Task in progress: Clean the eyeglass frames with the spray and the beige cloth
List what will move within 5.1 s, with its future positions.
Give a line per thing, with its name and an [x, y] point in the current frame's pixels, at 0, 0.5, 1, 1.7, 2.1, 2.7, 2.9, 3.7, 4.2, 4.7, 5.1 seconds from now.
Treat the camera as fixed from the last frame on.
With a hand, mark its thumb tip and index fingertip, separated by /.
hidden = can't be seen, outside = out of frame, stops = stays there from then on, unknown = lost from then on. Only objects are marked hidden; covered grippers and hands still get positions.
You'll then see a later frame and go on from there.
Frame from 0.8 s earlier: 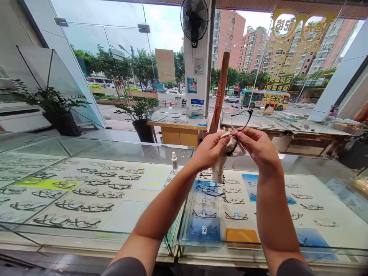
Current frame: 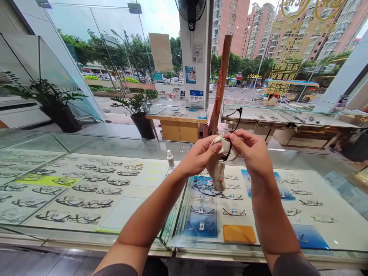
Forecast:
black half-rim eyeglasses: [231, 136] [226, 136] [223, 135] [222, 134] [221, 137] [208, 148] [217, 141] [226, 144] [228, 192] [220, 189] [215, 154]
beige cleaning cloth: [219, 161] [219, 155] [212, 155] [206, 160] [211, 149] [208, 148] [214, 145] [184, 170] [157, 194] stops
left hand: [226, 143]/[225, 150] [220, 137]/[221, 148] [223, 139]/[219, 146] [219, 135]/[215, 147] [200, 121]/[209, 133] [202, 125]/[208, 137] [211, 133]/[213, 133] [174, 139]/[178, 150] [165, 176]/[153, 167] [218, 199]/[209, 170] [209, 162]/[198, 148]
right hand: [229, 135]/[226, 138] [224, 136]/[222, 140] [222, 136]/[220, 139] [221, 133]/[220, 137] [218, 139]/[217, 142] [207, 150]/[206, 148] [214, 143]/[213, 147] [226, 143]/[222, 148] [230, 189]/[229, 191] [228, 193]/[229, 195] [228, 165]/[230, 151]

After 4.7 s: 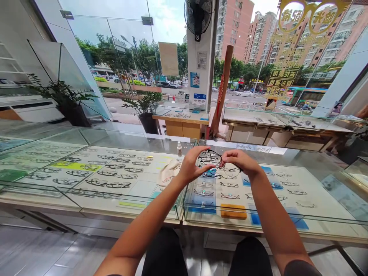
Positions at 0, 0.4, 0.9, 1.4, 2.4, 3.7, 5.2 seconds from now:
black half-rim eyeglasses: [217, 159] [215, 141] [214, 148] [214, 148] [216, 145] stops
left hand: [216, 166]/[210, 149] [210, 147]/[202, 137] [209, 152]/[201, 144] [209, 151]/[201, 142] stops
right hand: [222, 160]/[223, 164] [224, 149]/[226, 140] [219, 155]/[227, 145] [219, 155]/[226, 146] [220, 153]/[229, 144] stops

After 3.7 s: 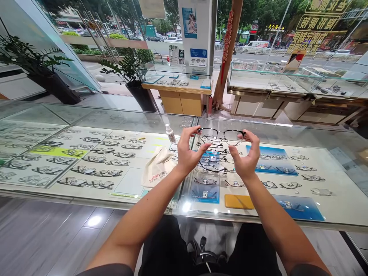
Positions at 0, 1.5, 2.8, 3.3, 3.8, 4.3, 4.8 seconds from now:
right hand: [229, 147]/[243, 132] [230, 145]/[243, 130] [230, 146]/[239, 131] [228, 146]/[240, 131] [225, 147]/[237, 131] [233, 142]/[235, 130] [240, 138]/[236, 134]

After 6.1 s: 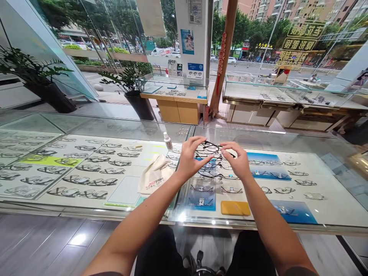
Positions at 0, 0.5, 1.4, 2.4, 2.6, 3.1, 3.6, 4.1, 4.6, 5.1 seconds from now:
black half-rim eyeglasses: [215, 148] [213, 149] [216, 147] [210, 151] [211, 153] [209, 182] [210, 172] [212, 168] [223, 148] [225, 118]
left hand: [213, 155]/[206, 138] [212, 157]/[210, 140] [217, 157]/[217, 157] [214, 153]/[211, 155] [210, 157]/[207, 159] [202, 185]/[201, 188] [205, 177]/[204, 177] [205, 170]/[204, 172] [225, 149]/[218, 150] [225, 116]/[218, 122]
right hand: [223, 150]/[222, 151] [220, 152]/[220, 155] [221, 150]/[218, 151] [214, 160]/[210, 154] [236, 146]/[232, 152] [238, 143]/[238, 151] [236, 146]/[236, 145] [240, 150]/[235, 143] [240, 149]/[235, 144] [235, 151]/[230, 149]

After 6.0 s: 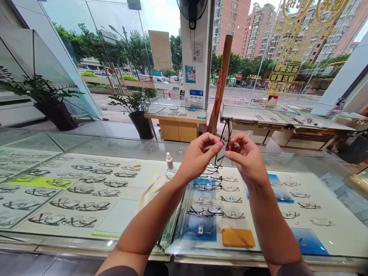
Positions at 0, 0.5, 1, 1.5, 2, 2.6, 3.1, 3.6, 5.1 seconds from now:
black half-rim eyeglasses: [225, 142] [224, 140] [219, 138] [220, 137] [222, 139] [218, 138] [211, 133] [224, 143] [226, 147]
small white spray bottle: [170, 161] [170, 161] [170, 161] [170, 161] [170, 161] [170, 161] [170, 161] [170, 161] [178, 146]
left hand: [225, 145]/[219, 147] [225, 143]/[220, 145] [218, 139]/[214, 144] [218, 141]/[215, 145] [219, 142]/[216, 145] [218, 139]/[215, 143] [213, 135]/[210, 138] [222, 144]/[222, 147] [181, 148]/[176, 138]
right hand: [224, 153]/[232, 144] [224, 149]/[231, 142] [240, 141]/[244, 138] [251, 141]/[250, 143] [227, 150]/[220, 147] [223, 152]/[222, 144] [219, 153]/[220, 141] [219, 153]/[214, 146] [224, 154]/[217, 150]

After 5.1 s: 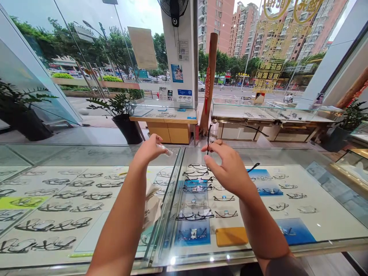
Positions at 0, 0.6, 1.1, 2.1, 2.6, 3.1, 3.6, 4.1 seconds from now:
black half-rim eyeglasses: [210, 150] [206, 150] [207, 149] [198, 156] [198, 156] [210, 143] [213, 142] [211, 145]
small white spray bottle: [164, 150] [184, 139] [182, 139] [185, 148] [185, 150] [189, 156] [179, 137] [173, 157]
left hand: [167, 152]/[161, 142] [186, 137]/[177, 128] [175, 125]/[184, 129] [185, 134]/[185, 157] [187, 137]/[185, 160] [202, 148]/[193, 165] [184, 141]/[182, 141] [172, 166]/[173, 159]
right hand: [207, 156]/[201, 153] [202, 159]/[195, 155] [203, 158]/[196, 154] [194, 166]/[188, 170] [195, 166]/[188, 170] [207, 148]/[199, 147] [210, 146]/[202, 146] [206, 151]/[198, 151]

